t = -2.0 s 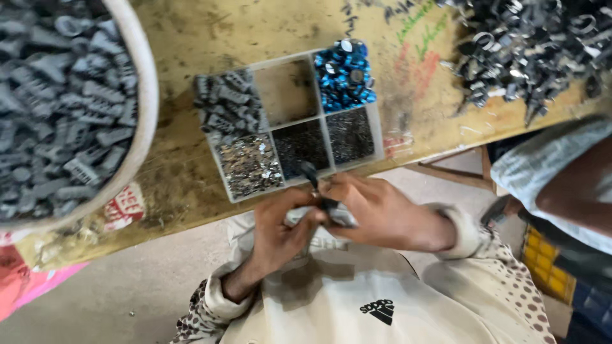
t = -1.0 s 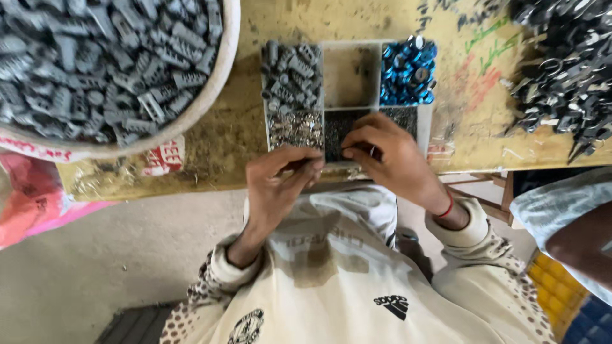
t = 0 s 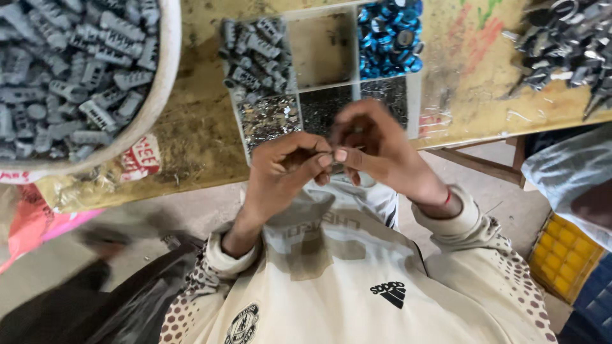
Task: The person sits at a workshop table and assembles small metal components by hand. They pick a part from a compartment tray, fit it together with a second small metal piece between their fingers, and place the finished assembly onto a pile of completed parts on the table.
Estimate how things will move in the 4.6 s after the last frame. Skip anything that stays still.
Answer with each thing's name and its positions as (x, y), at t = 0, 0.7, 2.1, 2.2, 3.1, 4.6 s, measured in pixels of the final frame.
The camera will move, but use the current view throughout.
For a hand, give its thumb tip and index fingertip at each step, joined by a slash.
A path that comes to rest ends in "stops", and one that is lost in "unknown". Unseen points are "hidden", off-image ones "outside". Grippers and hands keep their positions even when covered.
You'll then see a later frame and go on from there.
small silver metal plate: (333, 157) (345, 154) (348, 148) (348, 151) (343, 154) (336, 158)
left hand: (327, 159)/(330, 156) (340, 156)/(344, 149) (339, 150)/(344, 143) (339, 155)/(347, 146) (330, 158)/(331, 148) (331, 165)/(326, 165)
right hand: (339, 152)/(346, 129) (389, 126)/(391, 115) (358, 147)/(365, 138) (355, 156)/(362, 148) (352, 151)/(359, 145) (370, 144)/(346, 137)

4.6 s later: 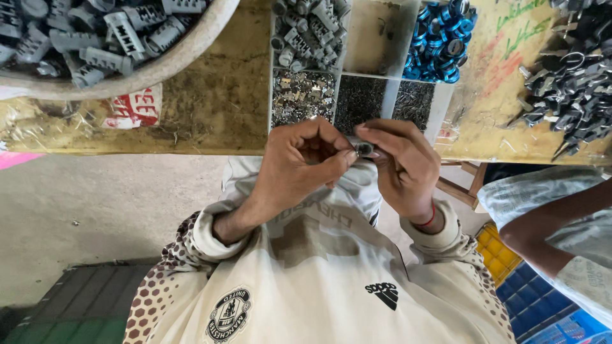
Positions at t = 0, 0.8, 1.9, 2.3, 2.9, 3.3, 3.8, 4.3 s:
blue metal lock cap: hidden hidden (363, 161) (371, 172) (373, 168) (380, 168) (370, 166) hidden
bunch of black-headed keys: hidden hidden hidden hidden (528, 92) (474, 159) (531, 114) (404, 174)
left hand: (349, 156)/(343, 155) (355, 168)/(357, 157) (350, 172)/(350, 163) (367, 181)/(374, 159) (366, 175)/(375, 156) (373, 174)/(385, 157) (366, 174)/(381, 152) (356, 165)/(369, 145)
right hand: (383, 144)/(368, 132) (385, 152)/(387, 123) (378, 166)/(389, 150) (478, 104)/(497, 85) (544, 85)/(551, 80) (528, 154)/(516, 138) (591, 108)/(592, 95) (407, 181)/(386, 148)

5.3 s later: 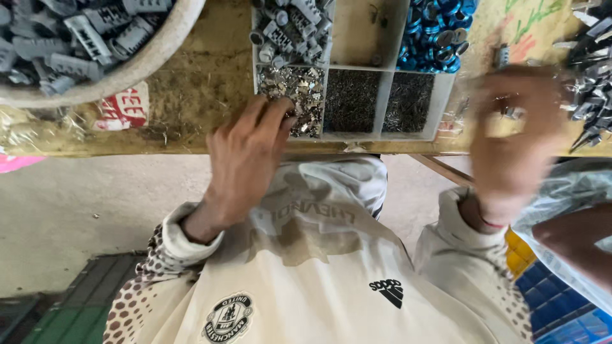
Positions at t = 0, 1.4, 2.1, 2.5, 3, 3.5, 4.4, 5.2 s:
small silver metal plate: hidden (301, 131) (367, 137) (370, 147) (364, 146) (361, 148) (368, 142) (364, 146)
left hand: (285, 118)/(282, 108) (293, 131)/(293, 121) (356, 142)/(368, 123) (356, 150)/(373, 134) (349, 153)/(356, 138) (354, 153)/(356, 144) (362, 146)/(367, 136) (352, 150)/(357, 141)
right hand: (455, 90)/(471, 68) (370, 117)/(371, 113) (375, 134)/(367, 135) (378, 145)/(367, 144) (376, 147)/(389, 128) (403, 116)/(410, 111) (382, 140)/(393, 136) (372, 143)/(380, 139)

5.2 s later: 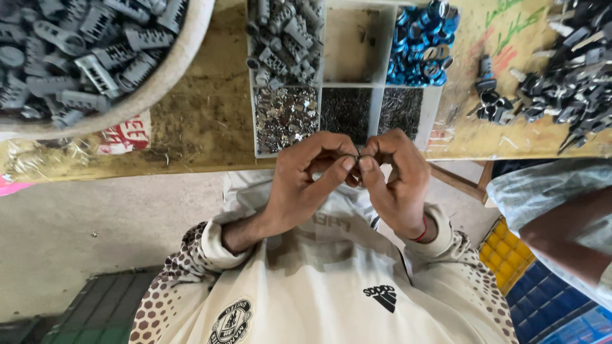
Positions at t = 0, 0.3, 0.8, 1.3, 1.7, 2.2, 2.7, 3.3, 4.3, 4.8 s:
small silver metal plate: (358, 158) (353, 157) (344, 167) (343, 157) (340, 154) (337, 153) (341, 158) hidden hidden hidden
grey lock cylinder: hidden hidden hidden hidden hidden (364, 92) (353, 153) (345, 160) hidden hidden
blue metal lock cap: hidden hidden hidden hidden hidden hidden hidden (441, 63) (348, 167) (342, 183)
left hand: (346, 162)/(351, 154) (343, 159)/(347, 153) (337, 174)/(341, 171) (334, 159)/(336, 157) (333, 158)/(337, 154) (330, 157)/(334, 151) (336, 163)/(330, 162) (338, 169)/(337, 157) (329, 172)/(336, 165) (341, 189)/(346, 171)
right hand: (365, 154)/(372, 150) (360, 158)/(369, 153) (360, 150)/(359, 139) (353, 52)/(357, 46) (349, 47)/(355, 39) (357, 102)/(353, 77) (363, 147)/(353, 145) (424, 86)/(426, 78) (358, 168)/(371, 154) (422, 127)/(431, 110)

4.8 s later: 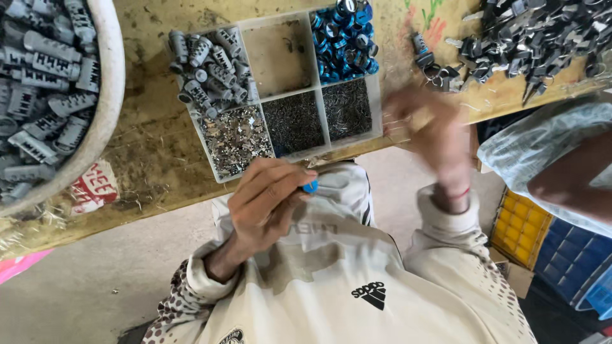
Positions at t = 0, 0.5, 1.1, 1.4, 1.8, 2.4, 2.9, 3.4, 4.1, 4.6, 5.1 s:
bunch of black-headed keys: (440, 75) (427, 75) (399, 71) (398, 61) (443, 50) hidden hidden hidden hidden hidden hidden
blue metal lock cap: (310, 185) (323, 182) (321, 180) (323, 181) (317, 165) hidden hidden (442, 41) stops
bunch of black-headed keys: hidden hidden hidden hidden hidden (336, 167) (420, 78) stops
small silver metal plate: hidden hidden hidden hidden hidden hidden hidden hidden (292, 149) (310, 145) (309, 145)
left hand: (310, 191)/(308, 173) (320, 190)/(321, 172) (322, 188)/(323, 168) (321, 190)/(324, 169) (312, 177)/(317, 155) (312, 186)/(326, 160) (250, 149)/(243, 144) (250, 160)/(246, 154) (284, 152)/(290, 137) (302, 150)/(302, 136) (290, 154)/(299, 140)
right hand: (377, 112)/(378, 95) (432, 79)/(438, 71) (420, 55)/(420, 46) (409, 54)/(415, 43) (481, 43)/(474, 48) (350, 173)/(328, 153) (433, 79)/(436, 55) (309, 135)/(307, 125) (321, 128)/(316, 131) (318, 139)/(312, 146) (316, 141)/(310, 145)

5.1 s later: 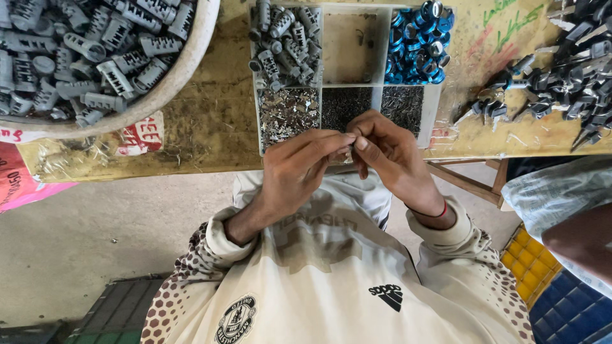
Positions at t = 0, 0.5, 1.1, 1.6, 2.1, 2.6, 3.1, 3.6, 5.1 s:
small silver metal plate: (353, 142) (344, 144) (349, 151) (344, 133) (350, 140) (353, 148) (349, 149) (342, 164) (350, 159)
left hand: (332, 148)/(347, 135) (336, 147)/(339, 135) (343, 153)/(346, 147) (337, 134)/(342, 128) (344, 140)/(346, 134) (341, 150)/(347, 144) (339, 153)/(342, 143) (337, 166)/(340, 165) (346, 162)/(337, 160)
right hand: (361, 140)/(353, 143) (360, 140)/(358, 128) (355, 152)/(351, 125) (410, 124)/(416, 121) (393, 136)/(402, 124) (360, 150)/(367, 144) (355, 154)/(367, 142) (317, 60)/(333, 40) (371, 157)/(364, 151)

